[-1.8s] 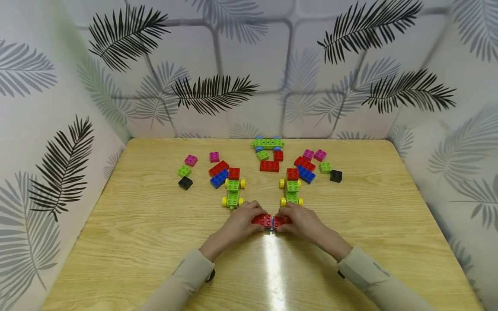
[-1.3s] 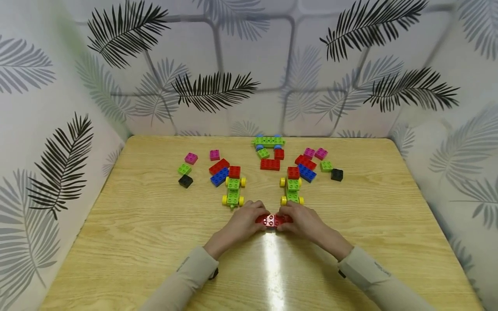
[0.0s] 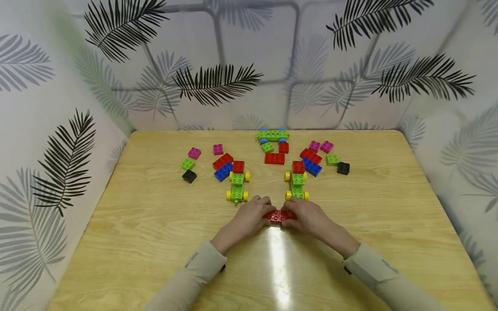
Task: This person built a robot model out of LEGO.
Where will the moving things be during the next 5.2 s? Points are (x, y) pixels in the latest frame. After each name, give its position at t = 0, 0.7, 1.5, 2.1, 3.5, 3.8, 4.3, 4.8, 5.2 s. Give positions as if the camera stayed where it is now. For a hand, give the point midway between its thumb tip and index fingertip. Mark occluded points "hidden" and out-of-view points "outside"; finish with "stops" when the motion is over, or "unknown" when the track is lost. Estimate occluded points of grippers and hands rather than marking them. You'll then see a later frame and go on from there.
long red brick beam: (278, 216) (271, 217) (270, 217) (263, 194) (253, 186) (254, 187) (255, 185) (262, 186) (261, 183)
green brick car with yellow wheels and red top: (237, 183) (237, 183) (239, 191) (240, 201) (243, 208) stops
green brick car with yellow wheels and red top: (298, 181) (298, 181) (298, 181) (298, 181) (298, 181) (298, 181) (298, 181) (297, 184) (293, 196)
left hand: (273, 212) (239, 168) (242, 171) (244, 181) stops
right hand: (281, 215) (270, 213) (270, 214) (259, 192) (250, 184) (250, 184) (251, 180) (296, 168) (290, 178)

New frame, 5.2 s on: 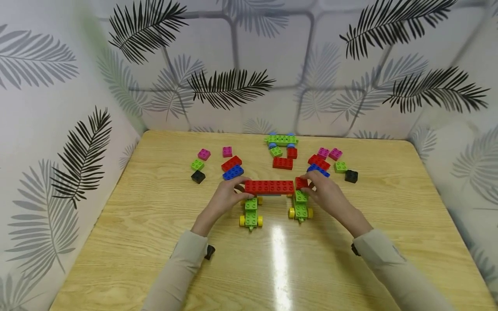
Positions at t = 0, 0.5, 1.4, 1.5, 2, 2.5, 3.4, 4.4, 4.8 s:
long red brick beam: (269, 187) (271, 185) (278, 186) (278, 186) (278, 186) (278, 186) (279, 181) stops
green brick car with yellow wheels and red top: (251, 209) (255, 208) (258, 207) stops
green brick car with yellow wheels and red top: (301, 200) (296, 207) (293, 209) stops
left hand: (254, 186) (256, 184) (270, 183) (270, 183) (271, 184) (271, 184) (271, 180) stops
right hand: (298, 183) (293, 182) (289, 185) (289, 185) (289, 185) (289, 185) (289, 181) (301, 176) (341, 172)

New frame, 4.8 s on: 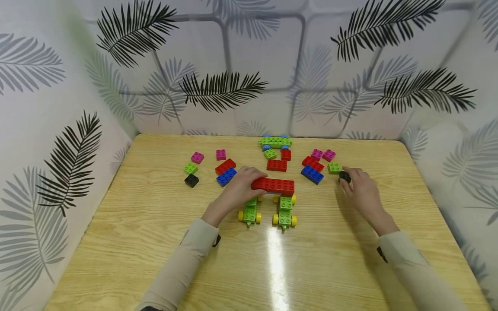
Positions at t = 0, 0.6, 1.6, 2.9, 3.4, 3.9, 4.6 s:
black square brick: (345, 176) (340, 181) (307, 183) (297, 180) stops
left hand: (267, 182) (272, 185) (273, 185) (274, 181) (274, 181) (275, 179) (197, 177)
right hand: (334, 173) (337, 181) (301, 182) (289, 180) (289, 180) (285, 180) (284, 182)

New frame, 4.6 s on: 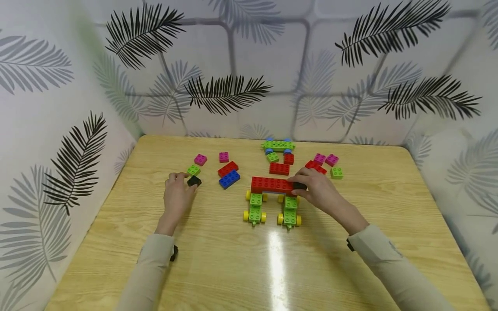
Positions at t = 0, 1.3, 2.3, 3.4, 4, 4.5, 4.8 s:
black square brick: (194, 181) (235, 177) (251, 179) stops
left hand: (200, 179) (239, 176) (255, 177) (255, 178) (256, 180) stops

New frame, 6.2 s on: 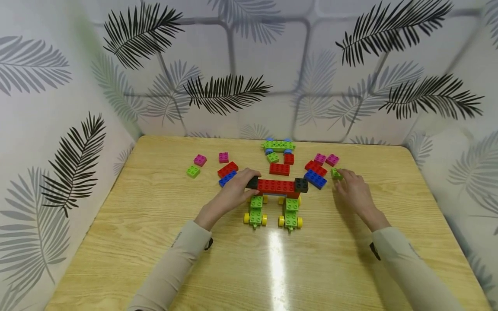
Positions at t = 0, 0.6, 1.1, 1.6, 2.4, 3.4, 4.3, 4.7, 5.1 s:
lime green square brick: (336, 175) (335, 177) (336, 181) (296, 174) (284, 183) stops
right hand: (331, 176) (328, 179) (327, 180) (292, 174) (279, 183) stops

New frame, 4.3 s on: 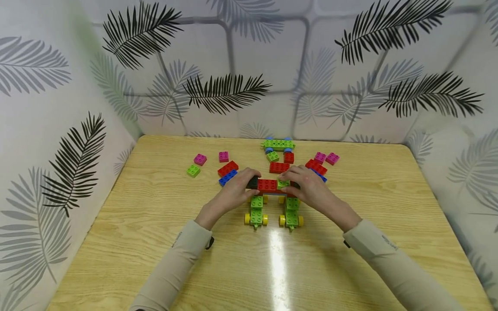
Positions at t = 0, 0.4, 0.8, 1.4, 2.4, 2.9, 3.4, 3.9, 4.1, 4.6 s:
left hand: (261, 182) (261, 182) (261, 182) (260, 182) (261, 182) (260, 182) (260, 182) (261, 182) (261, 182) (252, 174)

